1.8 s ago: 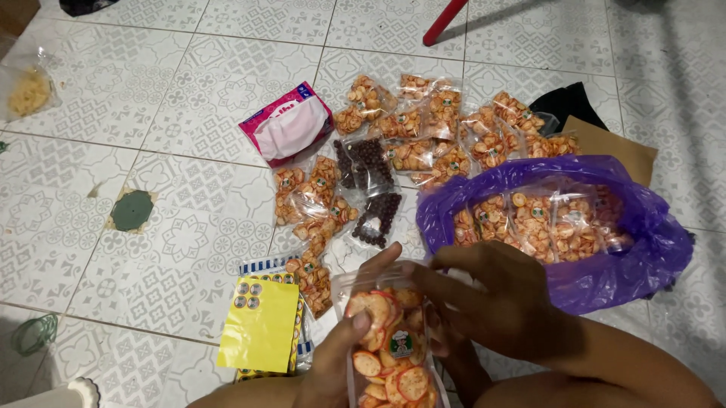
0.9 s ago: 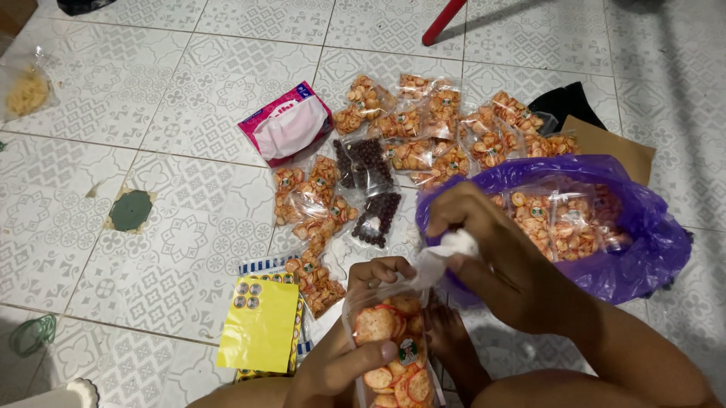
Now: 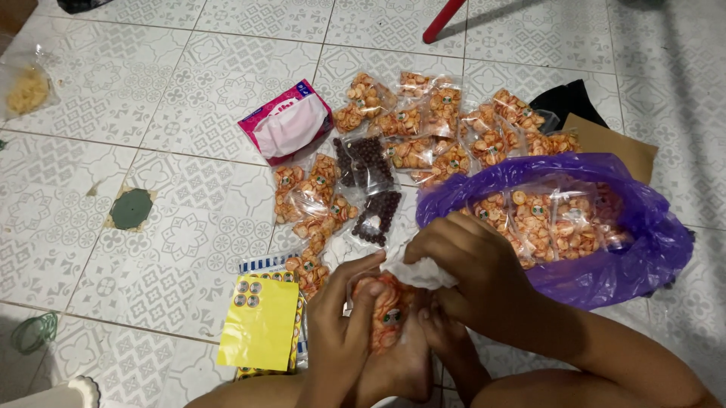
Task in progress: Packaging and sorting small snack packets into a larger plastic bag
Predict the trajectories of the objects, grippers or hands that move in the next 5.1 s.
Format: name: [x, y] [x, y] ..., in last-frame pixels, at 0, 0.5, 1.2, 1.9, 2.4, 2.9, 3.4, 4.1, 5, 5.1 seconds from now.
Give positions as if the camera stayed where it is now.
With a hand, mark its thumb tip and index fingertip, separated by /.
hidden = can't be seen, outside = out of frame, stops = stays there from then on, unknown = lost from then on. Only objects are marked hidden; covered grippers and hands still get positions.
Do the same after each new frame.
clear zip pouch of orange crackers: [381, 315] [380, 307] [367, 294] [365, 294] [367, 297] [366, 298] [363, 295] [346, 287] [331, 288] [326, 288]
crumpled white tissue: [417, 270] [411, 267] [403, 256] [407, 260] [411, 268] [410, 268] [405, 259] [388, 235] [397, 248] [398, 252]
left hand: [374, 281]/[381, 258] [366, 271]/[381, 243] [351, 258]/[363, 228] [352, 263]/[364, 230] [349, 262]/[362, 230] [349, 267]/[361, 235] [354, 261]/[365, 229] [322, 235]/[341, 212] [316, 221]/[335, 220] [313, 218]/[331, 219]
right hand: [417, 280]/[412, 264] [387, 285]/[393, 267] [376, 267]/[384, 252] [397, 274]/[396, 262] [390, 271]/[406, 263] [389, 279]/[394, 266] [380, 282]/[380, 269] [377, 247]/[365, 251] [403, 260]/[380, 266] [408, 271]/[385, 269]

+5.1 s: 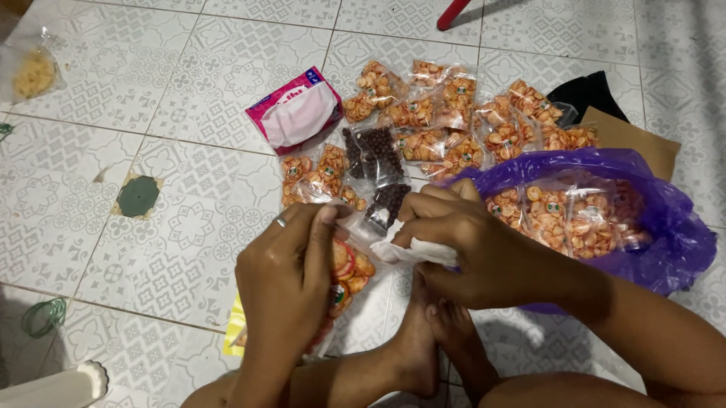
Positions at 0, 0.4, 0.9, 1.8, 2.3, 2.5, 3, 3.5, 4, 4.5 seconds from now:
clear zip pouch of orange crackers: [340, 286] [333, 283] [302, 303] [373, 304] [399, 325] [386, 327] [362, 350] [386, 358] [387, 346] [386, 342]
crumpled white tissue: [415, 249] [413, 256] [426, 245] [443, 254] [377, 260] [390, 227] [443, 197] [423, 271] [441, 287] [434, 284]
left hand: [329, 213]/[346, 214] [340, 206]/[346, 215] [288, 223]/[316, 226] [320, 241]/[353, 229] [365, 281]/[391, 260] [334, 274]/[357, 230] [325, 280]/[354, 263] [374, 293]/[358, 315] [370, 300]/[371, 313] [366, 290]/[366, 310]
right hand: [425, 270]/[401, 267] [414, 260]/[398, 261] [410, 253]/[413, 249] [433, 287]/[435, 266] [406, 279]/[395, 258] [410, 239]/[418, 250] [477, 234]/[440, 234] [401, 292]/[409, 291] [397, 299]/[405, 298] [387, 292]/[396, 288]

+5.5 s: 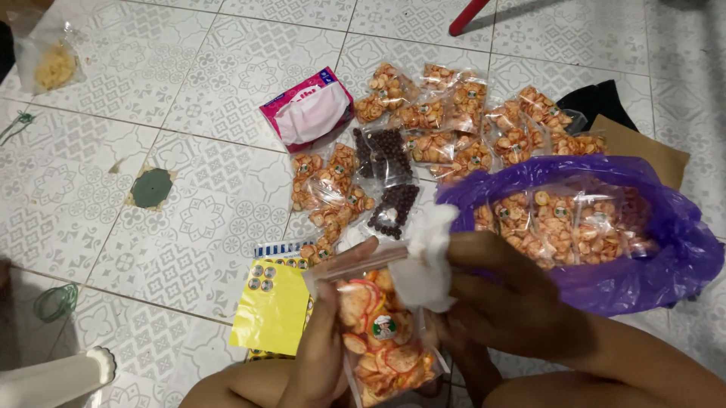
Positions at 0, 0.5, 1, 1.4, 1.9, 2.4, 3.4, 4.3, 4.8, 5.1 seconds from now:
clear zip pouch of orange crackers: [380, 329] [386, 338] [370, 327] [378, 332] [381, 335] [382, 316] [362, 286] [372, 309] [382, 315] [366, 301]
crumpled white tissue: [427, 258] [370, 280] [530, 271] [375, 287] [359, 275] [347, 249] [367, 269] [387, 264] [384, 242] [464, 243]
left hand: [326, 286]/[376, 249] [338, 318]/[348, 277] [301, 283]/[372, 242] [315, 288]/[380, 246] [325, 283]/[379, 244] [316, 251]/[374, 212] [303, 221]/[340, 188] [313, 251]/[374, 212] [325, 249]/[392, 214] [305, 234]/[369, 200]
right hand: [451, 303]/[441, 281] [399, 321]/[375, 290] [563, 252]/[550, 268] [408, 309]/[384, 290] [386, 301]/[376, 270] [369, 282]/[359, 261] [399, 294]/[387, 275] [423, 269]/[412, 253] [406, 270]/[391, 249] [467, 211]/[453, 215]

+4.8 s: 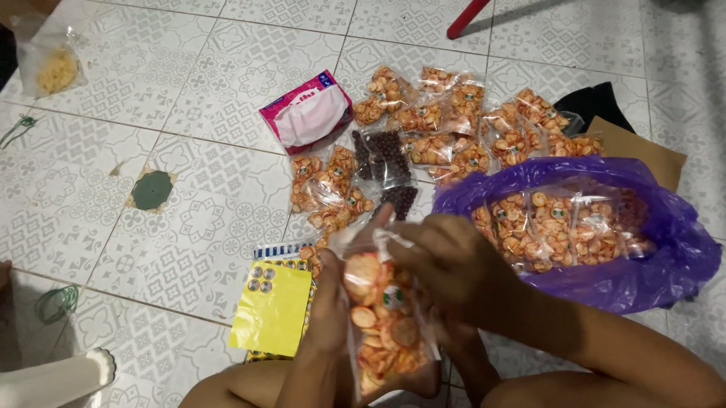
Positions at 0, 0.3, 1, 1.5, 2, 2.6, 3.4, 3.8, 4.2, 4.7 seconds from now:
clear zip pouch of orange crackers: [383, 315] [367, 301] [381, 311] [387, 320] [380, 324] [391, 331] [393, 347] [382, 355] stops
crumpled white tissue: [386, 243] [465, 244] hidden hidden hidden hidden hidden hidden [441, 331] [449, 339]
left hand: [327, 249]/[393, 215] [307, 235]/[370, 201] [325, 247]/[386, 207] [330, 252]/[388, 216] [321, 258]/[385, 217] [352, 282]/[397, 229] [352, 310]/[370, 273] [345, 287]/[377, 289] [376, 283]/[375, 293] [377, 291]/[377, 296]
right hand: [407, 270]/[393, 249] [467, 212]/[454, 216] [420, 242]/[395, 215] [413, 254]/[399, 241] [420, 282]/[397, 239] [403, 257]/[403, 256] [403, 286]/[399, 277] [400, 288]/[391, 273] [403, 292]/[404, 291] [411, 296]/[412, 298]

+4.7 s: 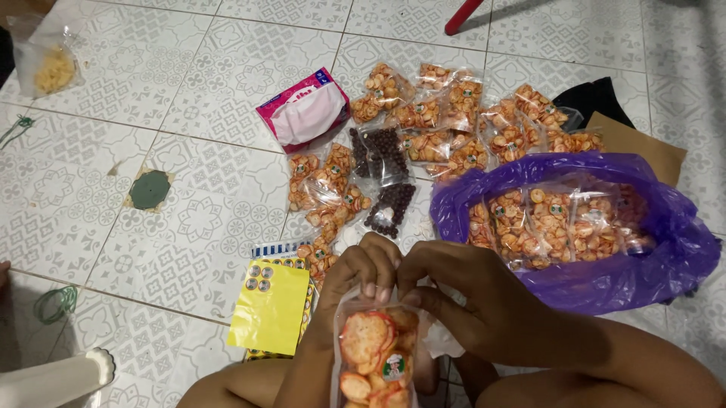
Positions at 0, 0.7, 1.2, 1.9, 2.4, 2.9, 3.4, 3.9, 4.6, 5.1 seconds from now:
clear zip pouch of orange crackers: [377, 357] [364, 351] [370, 346] [372, 347] [360, 348] [358, 345] [365, 339] [369, 340] [379, 321] [382, 295]
crumpled white tissue: [442, 338] [388, 258] [395, 261] [415, 267] [413, 277] [412, 271] [402, 266] [390, 268] [408, 253] [413, 246]
left hand: [370, 290]/[370, 295] [362, 248]/[364, 280] [381, 283]/[358, 276] [389, 288]/[363, 278] [383, 288]/[367, 279] [371, 271]/[366, 273] [378, 269]/[366, 268] [390, 274]/[370, 268] [354, 247]/[372, 231] [370, 261]/[384, 235]
right hand: [404, 295]/[405, 297] [409, 271]/[394, 250] [409, 279]/[408, 278] [389, 285]/[398, 273] [388, 293]/[399, 292] [392, 289]/[392, 285] [389, 277]/[390, 281] [393, 273]/[394, 280] [398, 260]/[392, 260] [390, 253]/[376, 243]

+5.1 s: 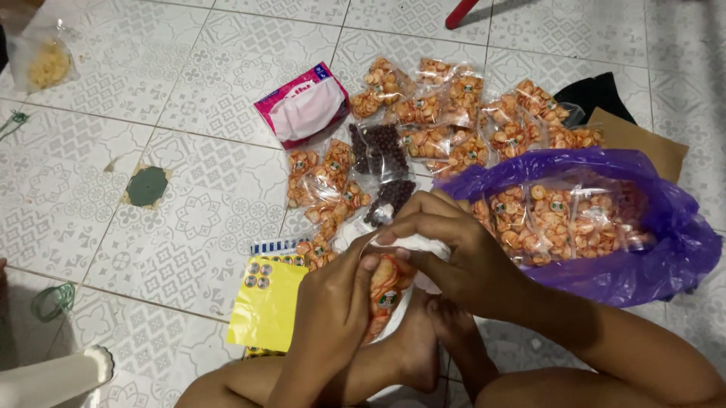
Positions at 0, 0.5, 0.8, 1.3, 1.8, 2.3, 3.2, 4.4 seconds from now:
clear zip pouch of orange crackers: [383, 295] [362, 293] [369, 295] [348, 292] [354, 282] [336, 292] [393, 310] [376, 291]
crumpled white tissue: [415, 245] [418, 242] [409, 246] [417, 243] [411, 253] [458, 224] [350, 231] [408, 230]
left hand: [370, 260]/[385, 233] [347, 248]/[372, 223] [356, 249]/[379, 233] [332, 238]/[360, 216] [350, 236]/[371, 224] [324, 223]/[359, 219] [348, 238]/[375, 201] [357, 237]/[338, 253]
right hand: [392, 252]/[377, 242] [407, 250]/[385, 253] [403, 252]/[375, 254] [417, 248]/[393, 254] [397, 250]/[407, 248] [435, 214]/[436, 210] [378, 263]/[366, 240] [403, 242]/[418, 246]

